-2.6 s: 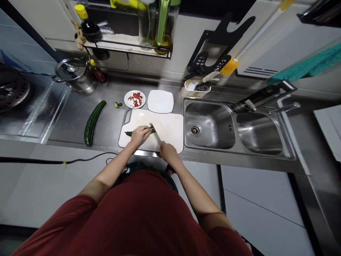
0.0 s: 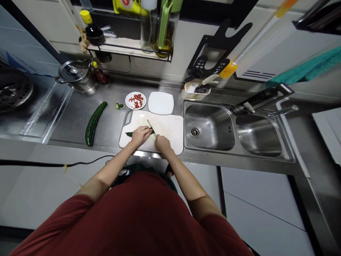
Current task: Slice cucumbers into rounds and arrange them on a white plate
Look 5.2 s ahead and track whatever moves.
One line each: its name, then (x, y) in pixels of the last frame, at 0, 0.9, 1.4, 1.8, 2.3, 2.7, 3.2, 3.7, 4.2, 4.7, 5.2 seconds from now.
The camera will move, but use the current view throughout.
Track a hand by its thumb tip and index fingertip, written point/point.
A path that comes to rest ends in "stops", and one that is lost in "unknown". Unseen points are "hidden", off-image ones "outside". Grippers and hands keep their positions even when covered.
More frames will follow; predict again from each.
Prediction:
kitchen knife with black handle: (153, 132) (153, 132) (153, 132) (156, 138) (151, 129) (154, 134) (155, 136) (152, 130) (158, 139) (163, 137) (167, 136)
left hand: (151, 133)/(152, 131) (151, 132)/(152, 131) (151, 132)/(152, 131) (151, 132)/(152, 131) (150, 132)/(152, 131) (151, 132)/(152, 131) (151, 132)/(152, 131) (150, 132)/(152, 131) (150, 133)/(152, 131) (147, 129)/(148, 125) (151, 126)/(151, 121)
right hand: (159, 140)/(157, 139) (158, 139)/(157, 138) (157, 139)/(156, 138) (160, 144)/(159, 144) (155, 135)/(154, 134) (159, 141)/(158, 141) (160, 142)/(158, 142) (157, 136)/(155, 135) (161, 145)/(160, 145) (167, 142)/(166, 141) (169, 142)/(171, 134)

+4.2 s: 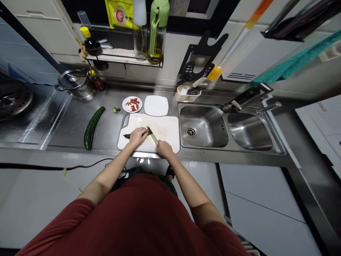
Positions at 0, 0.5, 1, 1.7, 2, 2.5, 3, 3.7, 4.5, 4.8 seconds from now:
kitchen knife with black handle: (155, 139) (160, 137) (163, 135) (163, 137) (164, 136) (167, 137) (167, 137) (164, 132) (155, 134) (155, 134)
round cucumber slice: hidden hidden (155, 128) (152, 129) (146, 121) (133, 117) stops
left hand: (148, 133)/(149, 132) (144, 130)/(145, 126) (148, 126)/(148, 122) (152, 131)/(153, 126) (144, 121)/(143, 120) (133, 117)/(131, 116) (132, 117)/(131, 117) (138, 121)/(137, 120) (147, 131)/(147, 131) (147, 132)/(149, 131)
right hand: (159, 145)/(158, 145) (164, 141)/(163, 141) (166, 141)/(168, 133) (165, 140)/(166, 133) (168, 141)/(170, 134) (171, 142)/(172, 137) (171, 143)/(172, 137) (167, 138)/(167, 137) (158, 139)/(158, 139) (157, 139)/(158, 139)

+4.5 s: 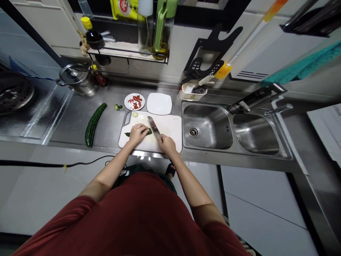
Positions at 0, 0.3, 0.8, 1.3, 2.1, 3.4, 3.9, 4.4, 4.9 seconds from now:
right hand: (159, 138)/(160, 138) (159, 139)/(160, 139) (159, 140)/(160, 140) (159, 142)/(159, 141) (160, 145)/(160, 145) (156, 139)/(155, 138) (157, 141)/(156, 141) (159, 144)/(158, 143) (157, 141)/(156, 141)

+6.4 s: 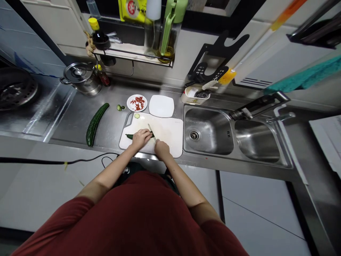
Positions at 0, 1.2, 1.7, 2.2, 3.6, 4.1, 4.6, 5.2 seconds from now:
kitchen knife with black handle: (154, 137) (156, 140) (152, 133) (156, 139) (165, 139) (166, 139) (164, 140) (163, 141)
left hand: (151, 136)/(152, 135) (151, 135)/(152, 135) (151, 135)/(152, 134) (151, 134)/(152, 133) (150, 132)/(151, 132) (145, 125)/(146, 122) (159, 135)/(159, 131) (158, 134)/(157, 132)
right hand: (158, 144)/(157, 144) (160, 148)/(159, 147) (156, 140)/(155, 140) (159, 147)/(159, 146) (168, 143)/(167, 141) (169, 145)/(170, 137) (166, 145)/(167, 136) (165, 146)/(167, 138)

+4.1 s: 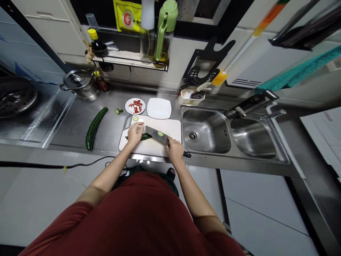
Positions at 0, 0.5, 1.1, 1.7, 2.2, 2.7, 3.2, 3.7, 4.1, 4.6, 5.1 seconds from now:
kitchen knife with black handle: (165, 139) (163, 140) (162, 142) (165, 141) (168, 139) (167, 139) (168, 139) (167, 139) (168, 131) (158, 132) (155, 137)
round cucumber slice: (160, 134) (156, 133) (156, 136) (155, 129) (145, 123) (138, 119) stops
left hand: (143, 126)/(145, 124) (158, 136)/(157, 132) (157, 135)/(156, 133) (154, 129)/(152, 128) unknown
right hand: (168, 145)/(168, 138) (165, 146)/(166, 137) (165, 147)/(165, 138) (168, 147)/(169, 138) (172, 145)/(174, 138) (171, 145)/(172, 139) (172, 146)/(173, 139) (171, 143)/(172, 138) (171, 138)/(171, 134) (160, 139)/(160, 138) (158, 142)/(158, 142)

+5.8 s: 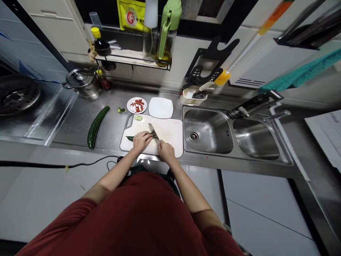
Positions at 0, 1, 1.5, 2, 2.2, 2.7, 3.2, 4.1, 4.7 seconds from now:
right hand: (160, 144)/(160, 144) (161, 149)/(161, 149) (162, 151)/(161, 150) (158, 143)/(157, 142) stops

